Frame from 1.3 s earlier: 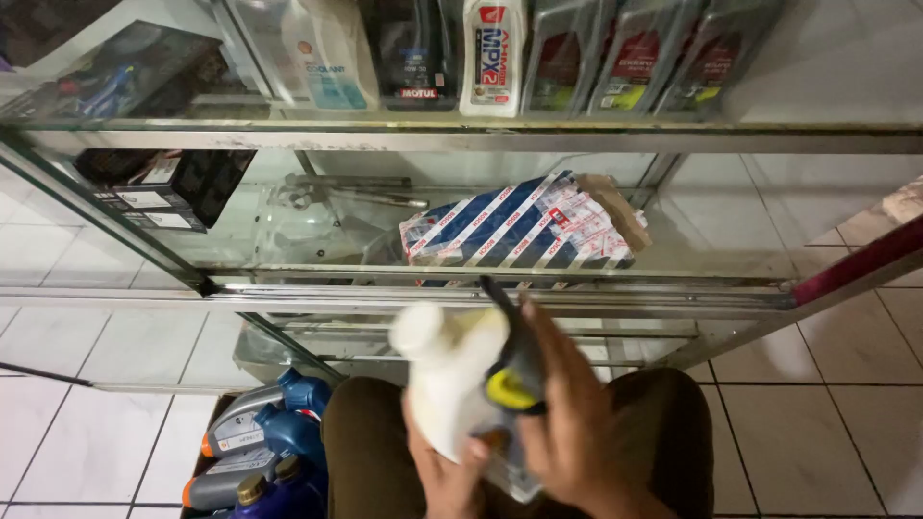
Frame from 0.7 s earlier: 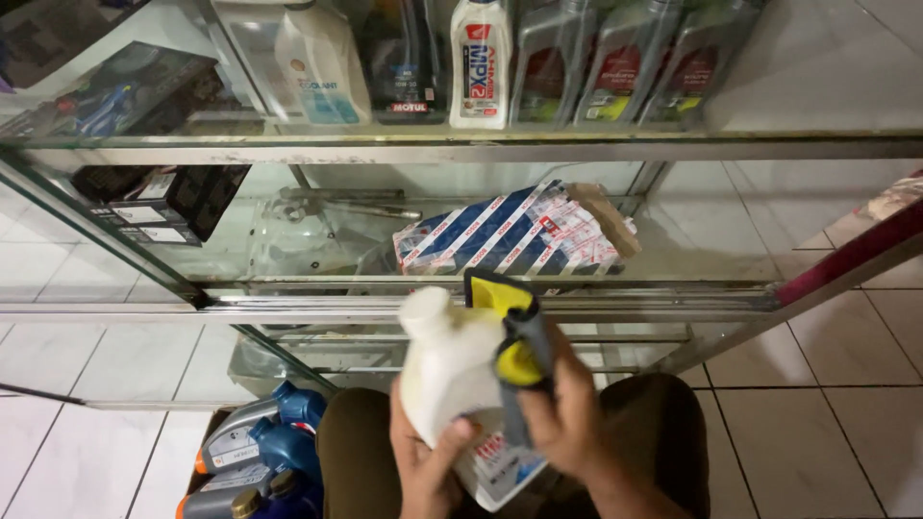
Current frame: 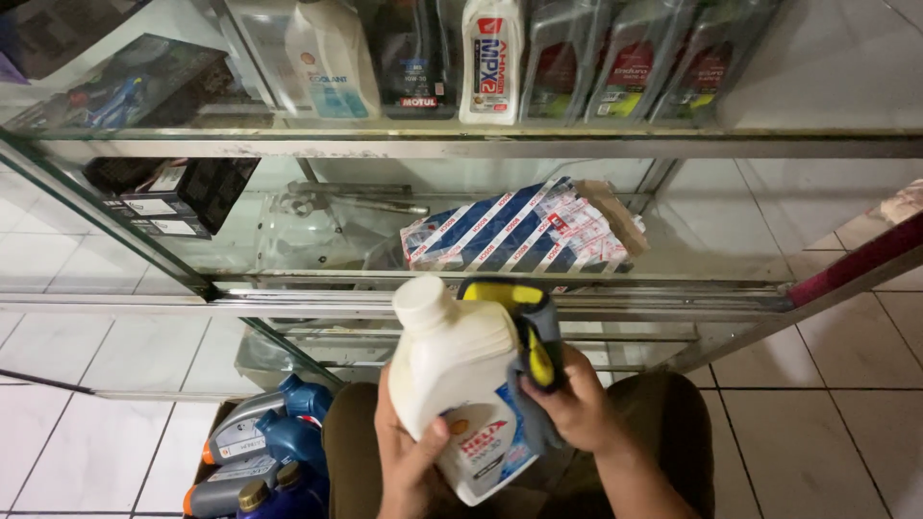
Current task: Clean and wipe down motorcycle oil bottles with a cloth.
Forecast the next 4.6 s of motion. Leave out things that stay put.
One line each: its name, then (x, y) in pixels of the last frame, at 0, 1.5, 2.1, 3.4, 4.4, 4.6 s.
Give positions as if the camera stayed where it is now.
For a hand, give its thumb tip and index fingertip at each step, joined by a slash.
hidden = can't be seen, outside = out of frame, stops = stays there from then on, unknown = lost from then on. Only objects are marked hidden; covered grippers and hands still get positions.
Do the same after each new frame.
white Shell Helix 5W-30 oil bottle: (459, 392) (498, 428) (479, 365) (457, 372) outside outside
grey and yellow cloth: (531, 346) (490, 334) (563, 371) (582, 235) stops
left hand: (441, 421)/(422, 348) (514, 491)/(506, 383) (502, 474)/(472, 355) (453, 491)/(449, 373) outside (393, 7)/outside
right hand: (525, 381)/(527, 360) (486, 399)/(484, 327) (552, 399)/(546, 374) unknown

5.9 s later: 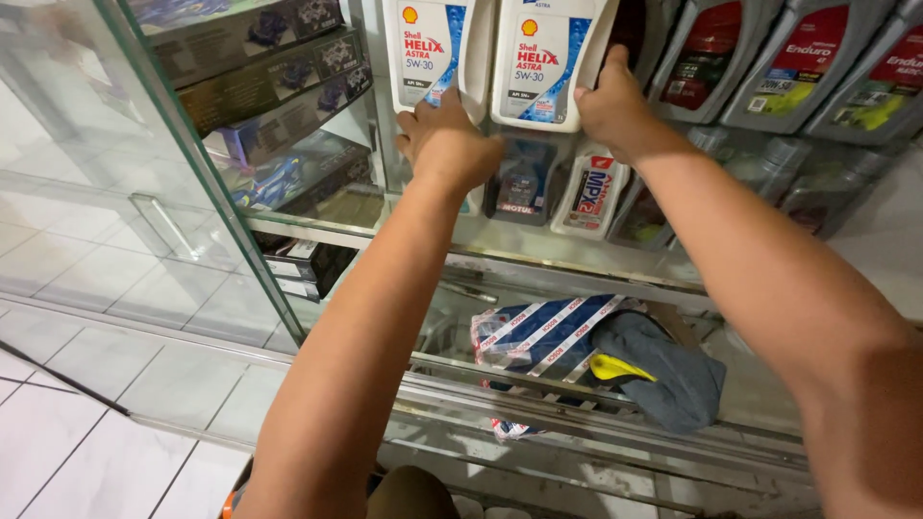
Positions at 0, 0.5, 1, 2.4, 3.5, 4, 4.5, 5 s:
white Shell Helix 5W-30 oil bottle: (548, 55) (542, 70) hidden hidden hidden hidden (532, 118) (532, 118)
grey and yellow cloth: (658, 371) (658, 371) (658, 371) (658, 371) (658, 371) (658, 371) (615, 343) (597, 365)
white Shell Helix 10W-30 oil bottle: hidden hidden hidden outside outside outside outside (536, 470)
right hand: (576, 83)/(596, 59) (580, 91)/(601, 54) (663, 372)/(636, 360) outside/(600, 510) outside (607, 505)/(610, 457) (638, 337)/(646, 303) (611, 414)/(598, 356)

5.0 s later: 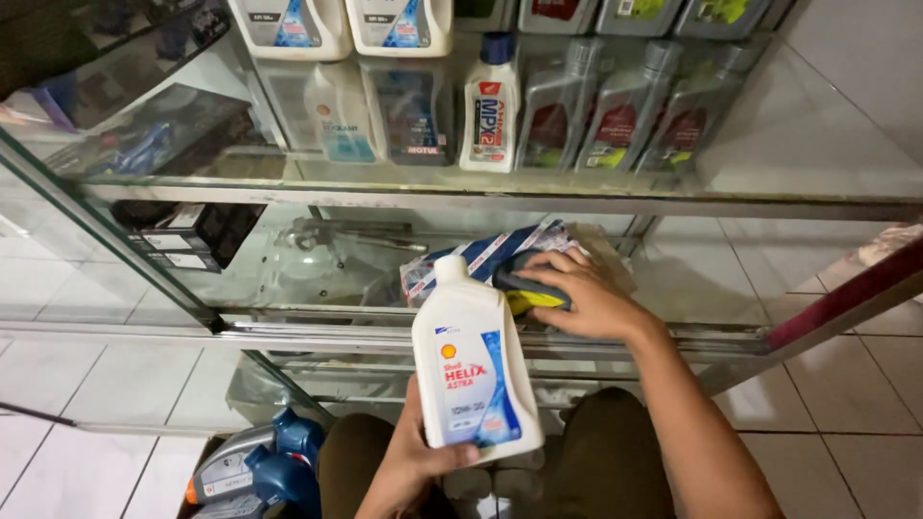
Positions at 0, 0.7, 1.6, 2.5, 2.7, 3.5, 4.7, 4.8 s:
grey and yellow cloth: (531, 283) (470, 275) (439, 333) (478, 261) (450, 265) (467, 260) (485, 255) (493, 250)
white Shell Helix 10W-30 oil bottle: (473, 368) (487, 365) (502, 297) (491, 345) (488, 349) (494, 358) (505, 340) (504, 339)
left hand: (477, 450)/(445, 361) (491, 409)/(468, 344) (472, 390)/(464, 363) (480, 373)/(449, 329) (480, 371)/(452, 330) (493, 377)/(458, 330) (498, 368)/(469, 323) (499, 367)/(470, 322)
right hand: (538, 315)/(522, 268) (458, 335)/(443, 293) (430, 373)/(419, 339) (475, 293)/(463, 250) (450, 292)/(445, 255) (456, 295)/(450, 259) (491, 280)/(484, 242) (503, 269)/(503, 232)

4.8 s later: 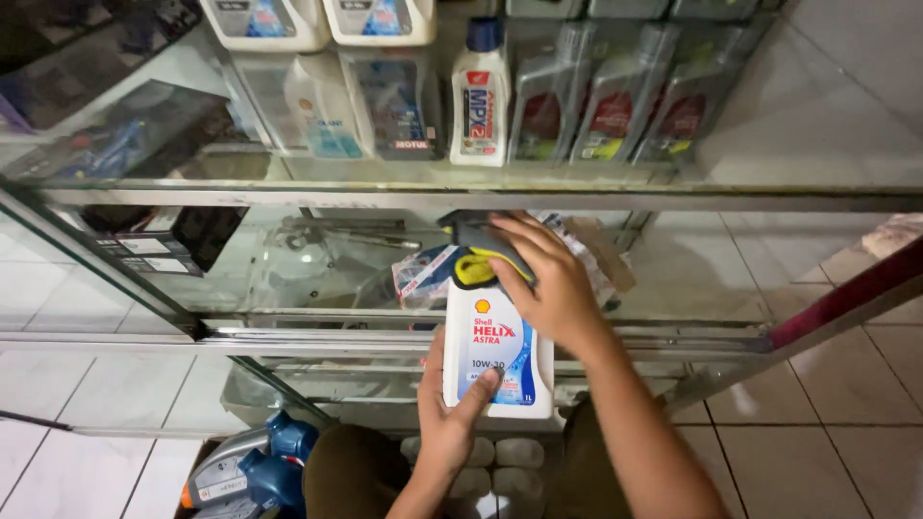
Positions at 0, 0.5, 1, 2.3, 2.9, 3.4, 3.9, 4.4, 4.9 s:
grey and yellow cloth: (485, 247) (500, 325) (472, 346) (583, 402) (603, 373) (553, 371) (467, 405) (553, 318) (579, 347)
white Shell Helix 10W-30 oil bottle: (498, 342) (506, 270) (511, 273) (461, 377) (466, 391) (468, 423) (475, 456) (447, 410) (455, 411)
left hand: (492, 372)/(462, 324) (488, 378)/(455, 320) (487, 401)/(469, 367) (515, 450)/(476, 401) (447, 438)/(430, 390) (492, 486)/(468, 418) (493, 487)/(460, 415) (435, 470)/(414, 403) (414, 456)/(419, 404)
right hand: (494, 269)/(493, 229) (499, 372)/(493, 318) (478, 412)/(454, 369) (561, 429)/(559, 408) (581, 404)/(575, 387) (539, 432)/(554, 372) (464, 462)/(470, 393) (540, 375)/(536, 361) (597, 399)/(575, 382)

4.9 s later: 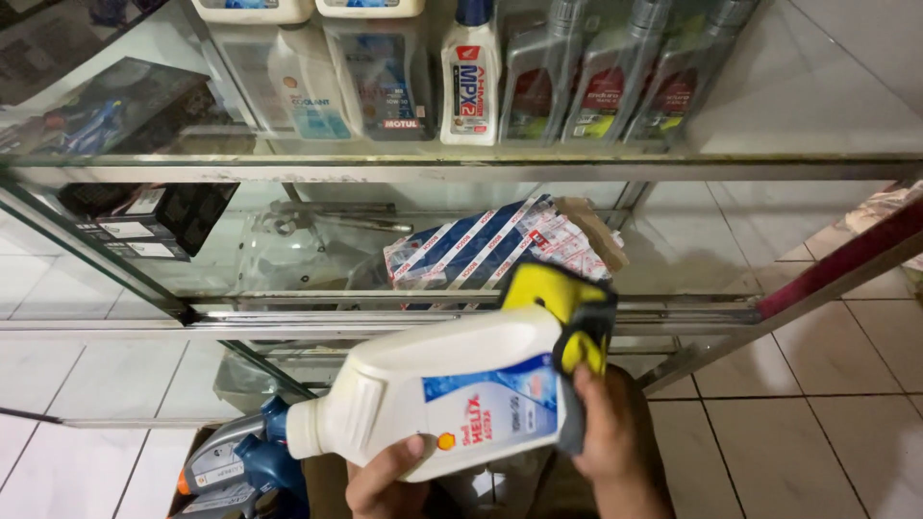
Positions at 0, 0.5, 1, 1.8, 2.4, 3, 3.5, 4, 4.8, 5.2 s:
grey and yellow cloth: (570, 329) (472, 342) (508, 446) (550, 384) (535, 358) (468, 266) (481, 254) (578, 382) (588, 359) (555, 405)
white Shell Helix 10W-30 oil bottle: (447, 395) (393, 386) (450, 378) (467, 423) (492, 351) (497, 370) (489, 347) (522, 363) (508, 374) (472, 364)
left hand: (408, 440)/(412, 389) (377, 425)/(392, 379) (388, 413)/(395, 377) (387, 403)/(398, 352) (510, 441)/(482, 365) (502, 421)/(486, 350) (491, 409)/(482, 340) (523, 470)/(502, 363) (520, 478)/(487, 373) (485, 471)/(464, 373)
right hand: (588, 379)/(566, 363) (456, 399)/(465, 353) (479, 439)/(463, 401) (546, 467)/(526, 406) (540, 401)/(541, 367) (445, 321)/(458, 283) (465, 314)/(479, 253) (539, 416)/(570, 385) (547, 407)/(552, 382) (539, 430)/(550, 404)

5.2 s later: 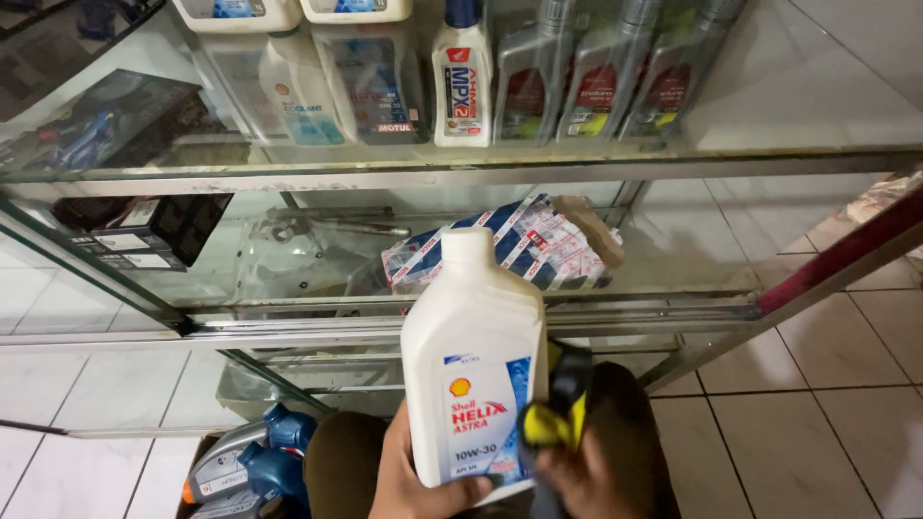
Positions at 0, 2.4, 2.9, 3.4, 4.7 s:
grey and yellow cloth: (560, 411) (518, 357) (545, 350) (529, 372) (470, 438)
white Shell Helix 10W-30 oil bottle: (473, 372) hidden hidden (504, 449) hidden
right hand: (543, 436)/(554, 410) (546, 407)/(519, 394) (555, 394)/(545, 389) (544, 411)/(539, 388) (481, 501)/(453, 470)

